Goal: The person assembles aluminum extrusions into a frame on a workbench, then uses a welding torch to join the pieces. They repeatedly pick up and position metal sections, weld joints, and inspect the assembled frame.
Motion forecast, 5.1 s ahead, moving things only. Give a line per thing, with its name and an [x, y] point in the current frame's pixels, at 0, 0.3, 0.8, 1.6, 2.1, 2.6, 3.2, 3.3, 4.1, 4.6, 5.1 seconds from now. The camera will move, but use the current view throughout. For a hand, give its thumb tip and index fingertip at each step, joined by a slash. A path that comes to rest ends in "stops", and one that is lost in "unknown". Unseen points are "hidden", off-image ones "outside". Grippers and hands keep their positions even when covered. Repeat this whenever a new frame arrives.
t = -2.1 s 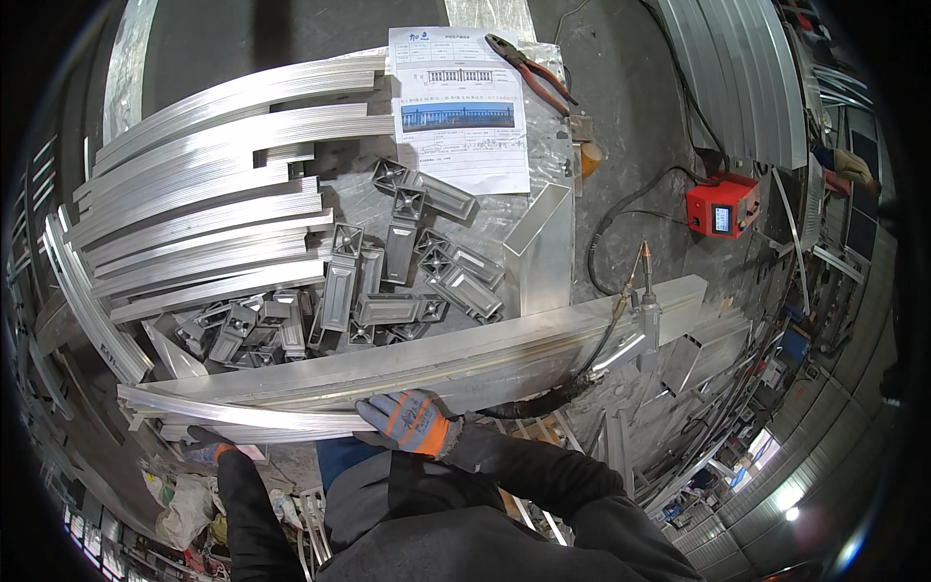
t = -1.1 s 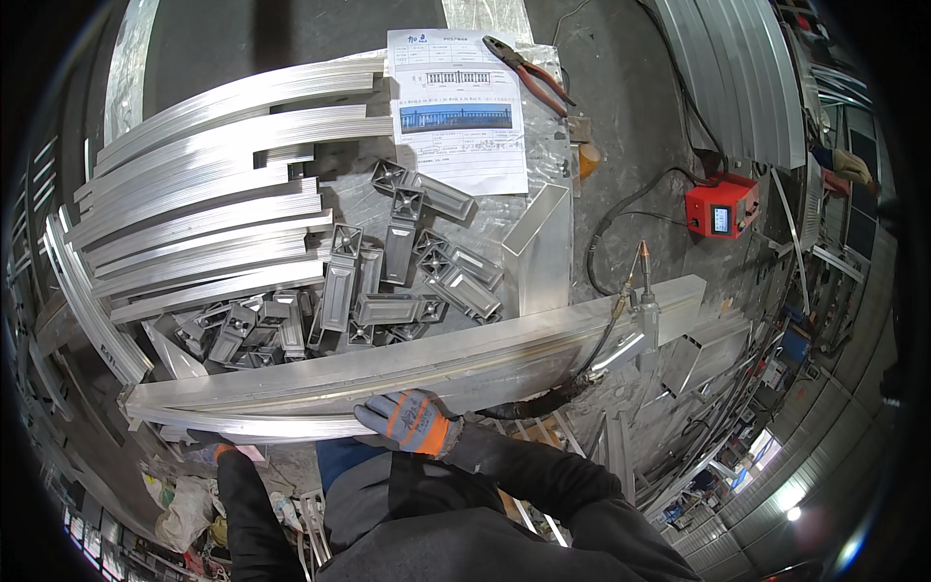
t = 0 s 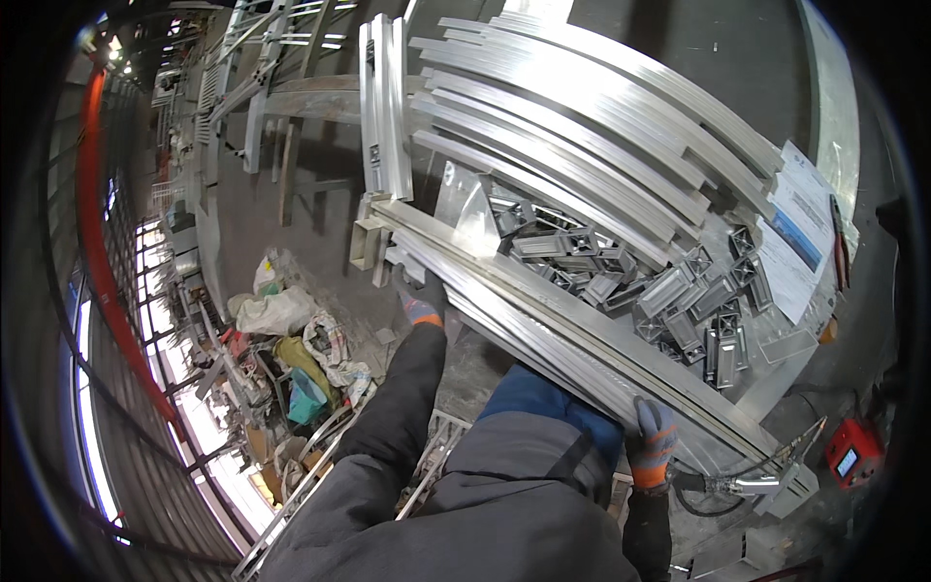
long aluminum extrusion: [512, 342] [536, 349] [531, 347] [553, 357] [553, 357] [553, 357] [553, 357] [553, 357] [553, 357] [553, 357] [535, 353]
long aluminum extrusion: [519, 326] [537, 336] [530, 331] [549, 337] stops
gray metal connector bracket: [732, 346] [732, 346] [732, 346] [718, 351] [710, 368] [534, 351] [559, 383] [556, 383] [531, 354] [562, 386] [561, 373]
left hand: [431, 269]/[404, 266] [415, 267]/[396, 255] [405, 262]/[398, 254] [412, 260]/[400, 251] [410, 263]/[401, 253] [408, 267]/[395, 257] [542, 409]/[551, 391] [542, 408]/[550, 397] [530, 402]/[535, 372] [534, 392]/[542, 369] [529, 366]/[532, 342]
right hand: [628, 427]/[638, 400] [629, 428]/[637, 404] [612, 412]/[625, 388] [720, 373]/[739, 357] [694, 371]/[719, 353] [551, 388]/[552, 353] [568, 395]/[598, 361] [559, 399]/[587, 365] [558, 401]/[574, 364] [569, 397]/[586, 379] [575, 391]/[594, 376]

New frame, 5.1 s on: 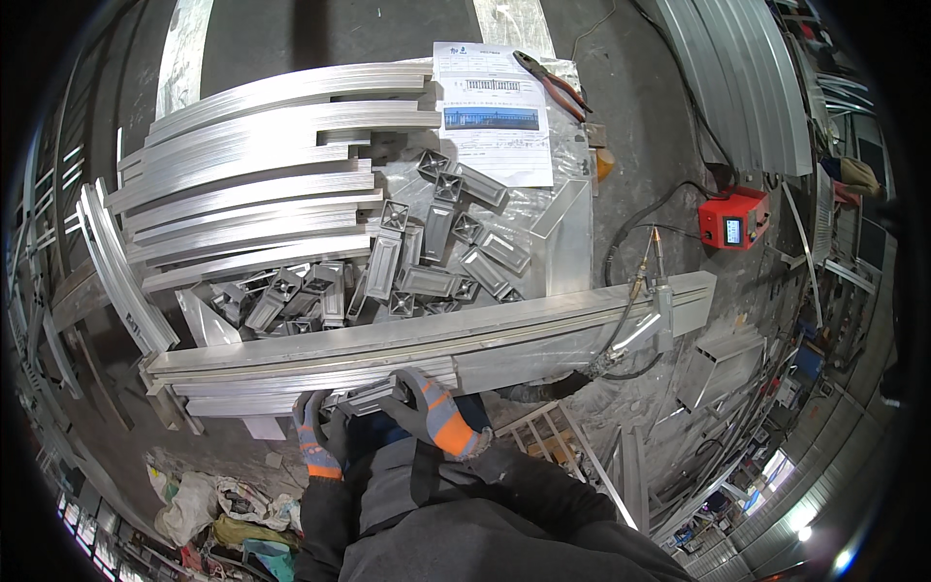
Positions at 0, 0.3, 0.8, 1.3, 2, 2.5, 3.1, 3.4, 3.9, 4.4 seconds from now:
gray metal connector bracket: [364, 399] [363, 397] [365, 397] [368, 397] [357, 416] [312, 406] [311, 402] [313, 401] [316, 396] [300, 400]
left hand: [340, 412]/[325, 392] [337, 410]/[325, 393] [337, 410]/[321, 390] [335, 405]/[322, 387] [355, 429]/[324, 402] [329, 417]/[333, 416] [305, 416]/[290, 407] [308, 415]/[300, 410] [312, 416]/[297, 408] [315, 415]/[283, 404]
right hand: [384, 405]/[393, 379] [383, 403]/[393, 380] [386, 403]/[395, 381] [393, 402]/[400, 378] [383, 439]/[366, 405] [369, 419]/[349, 391] [372, 413]/[348, 388] [375, 411]/[346, 388] [375, 414]/[354, 391] [364, 421]/[347, 400]

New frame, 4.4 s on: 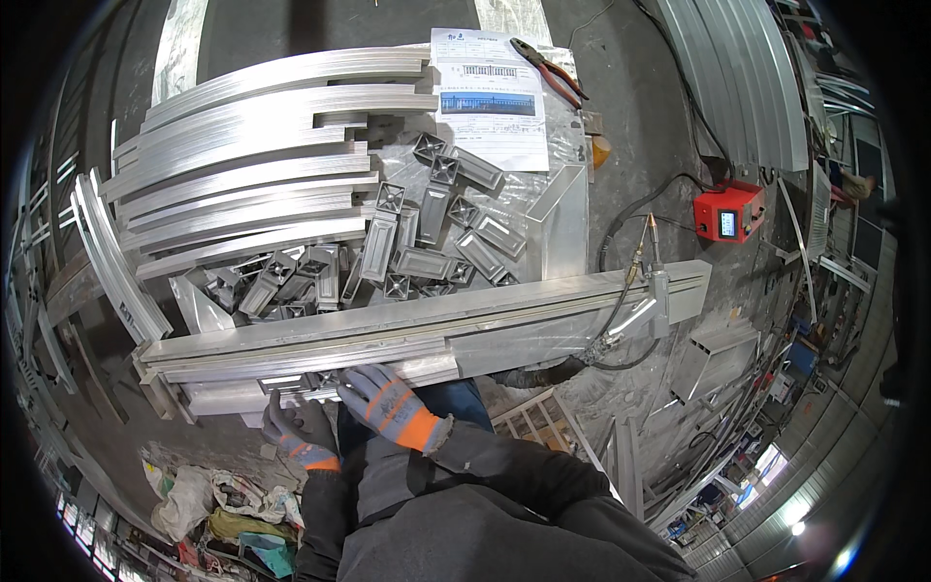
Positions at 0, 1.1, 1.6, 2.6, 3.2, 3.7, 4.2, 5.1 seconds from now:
gray metal connector bracket: [294, 386] [208, 396] stops
left hand: [309, 401]/[277, 390] [220, 385]/[194, 384] [220, 385]/[194, 386] [223, 385]/[199, 385] [221, 385]/[199, 385] [225, 396]/[204, 397] [236, 403]/[205, 394] [240, 406]/[198, 383]
right hand: [358, 406]/[342, 385] [375, 393]/[371, 374] [378, 393]/[369, 373] [371, 385]/[362, 370] [372, 394]/[370, 379] [369, 396]/[365, 378] [367, 377]/[348, 359] [363, 383]/[345, 364]

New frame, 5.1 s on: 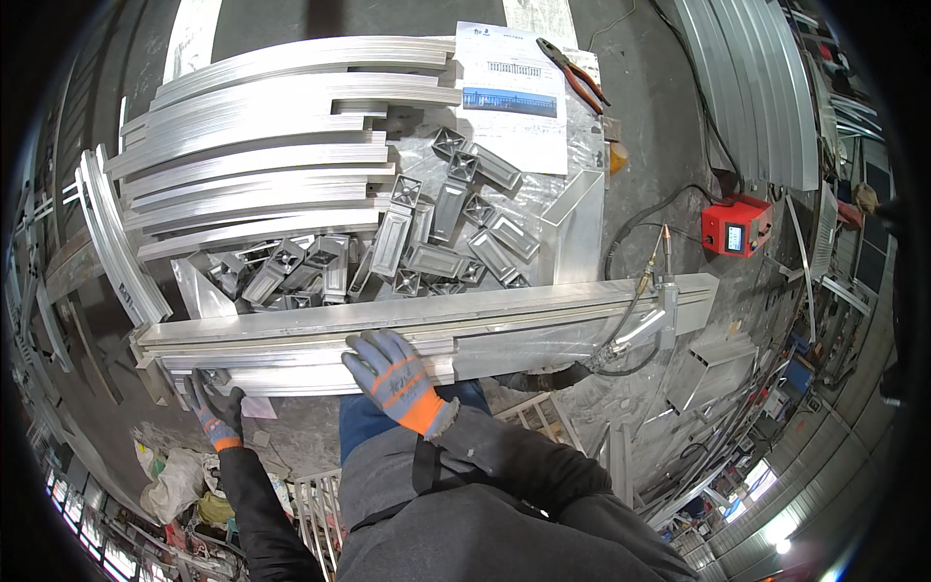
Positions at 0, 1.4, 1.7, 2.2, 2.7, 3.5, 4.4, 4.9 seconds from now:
gray metal connector bracket: [207, 380] [206, 371] [203, 373] [219, 363] [206, 347] [220, 320] [207, 330] [213, 325]
handheld welding torch: [666, 307] [664, 316] [617, 300] [425, 349] [190, 389] [194, 369] [238, 351] [243, 357]
left hand: [237, 394]/[195, 369] [237, 383]/[197, 362] [242, 383]/[199, 363] [259, 376]/[212, 356] [248, 358]/[206, 340] [252, 347]/[245, 330] [243, 358]/[223, 339] [255, 356]/[234, 342]
right hand: [366, 379]/[349, 358] [618, 334]/[611, 324] [564, 358]/[563, 341] [478, 416]/[434, 354] [219, 482]/[239, 429] [188, 433]/[250, 409] [284, 425]/[270, 409] [290, 436]/[276, 403]

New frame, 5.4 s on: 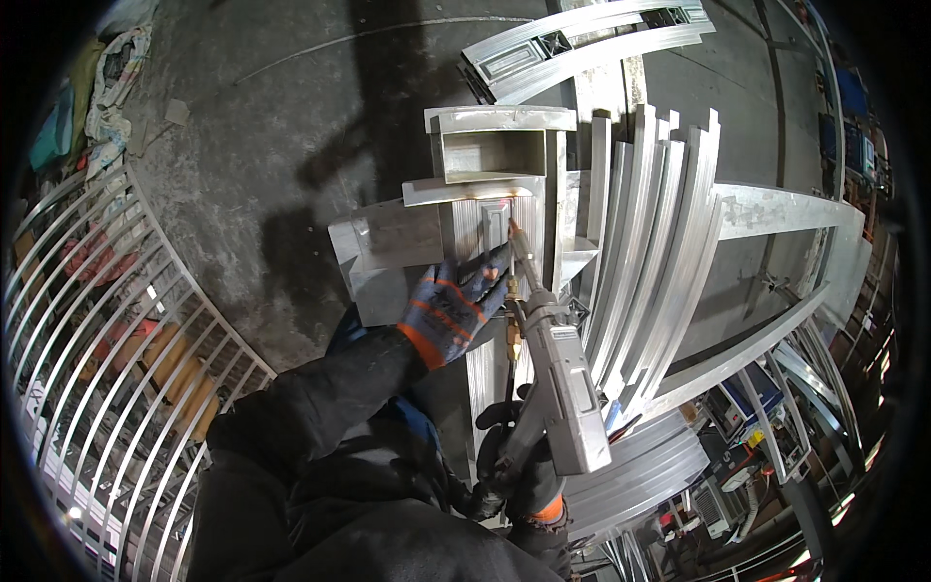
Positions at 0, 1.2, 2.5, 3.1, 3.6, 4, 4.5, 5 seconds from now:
long aluminum extrusion: [480, 356] [480, 356] [480, 356] [474, 373] [463, 376] [477, 413] outside [511, 488]
long aluminum extrusion: [529, 255] [529, 255] [529, 255] [512, 378] [503, 386] [520, 414] [667, 549] [546, 477]
gray metal connector bracket: [496, 230] [495, 230] [491, 228] [652, 490] [610, 502] [630, 538] [604, 553] [585, 563]
handheld welding torch: [563, 378] [548, 365] [546, 391] [550, 490] [525, 517] [510, 509] [507, 495] [531, 518]
left hand: [485, 297]/[493, 269] [478, 306]/[494, 274] [474, 306]/[495, 268] [460, 293]/[489, 246] [436, 378]/[459, 369] [433, 397]/[456, 387] [588, 507]/[596, 485] [442, 331]/[432, 341]
right hand: [518, 448]/[503, 426] [506, 436]/[507, 409] [490, 457]/[491, 422] [499, 486]/[503, 476] [499, 507]/[490, 504] [483, 497]/[475, 495] [475, 497]/[478, 495] [481, 467]/[507, 453]

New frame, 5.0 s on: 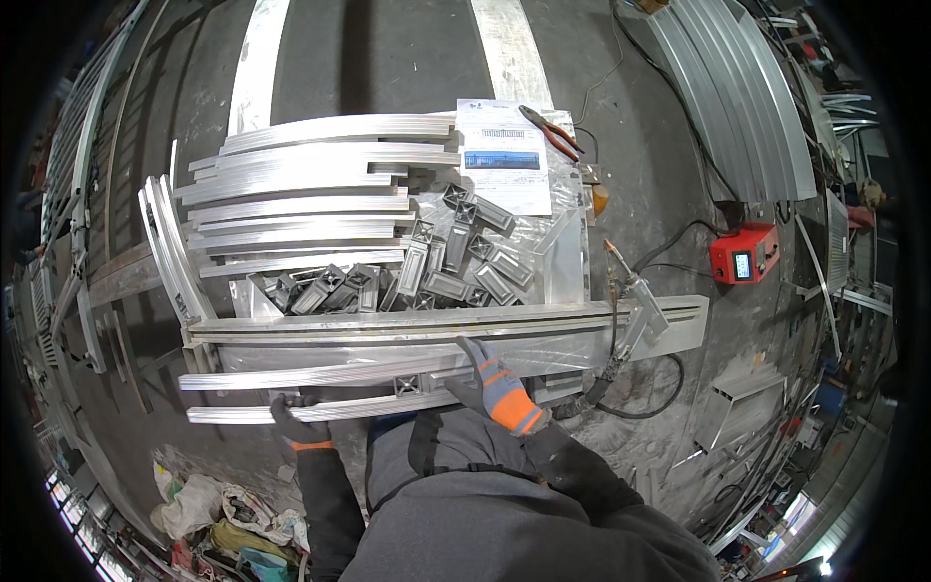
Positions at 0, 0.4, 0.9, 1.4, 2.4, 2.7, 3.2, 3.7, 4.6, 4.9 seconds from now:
long aluminum extrusion: [323, 412] [339, 388] [342, 378] [341, 388] stops
long aluminum extrusion: [320, 377] [339, 358] [339, 354] [339, 364] stops
gray metal connector bracket: [419, 386] [416, 368] [387, 374] [395, 389] stops
gray metal connector bracket: [452, 288] [452, 288] [452, 288] [458, 289] [327, 378] [323, 377] [317, 377] [345, 376] [292, 377] [280, 377]
left hand: [276, 395]/[283, 402] [305, 379]/[315, 388] [302, 361]/[313, 349] [292, 399]/[278, 404] [316, 379]/[308, 374] [312, 375]/[300, 370] [319, 378]/[298, 369] [378, 383]/[327, 364] [322, 376]/[275, 362] [305, 373]/[263, 366]
right hand: [450, 382]/[464, 340] [460, 373]/[467, 344] [478, 317]/[486, 298] [454, 287]/[455, 265] [339, 386]/[331, 369] [339, 385]/[328, 368] [339, 385]/[329, 373] [390, 395]/[370, 361] unknown

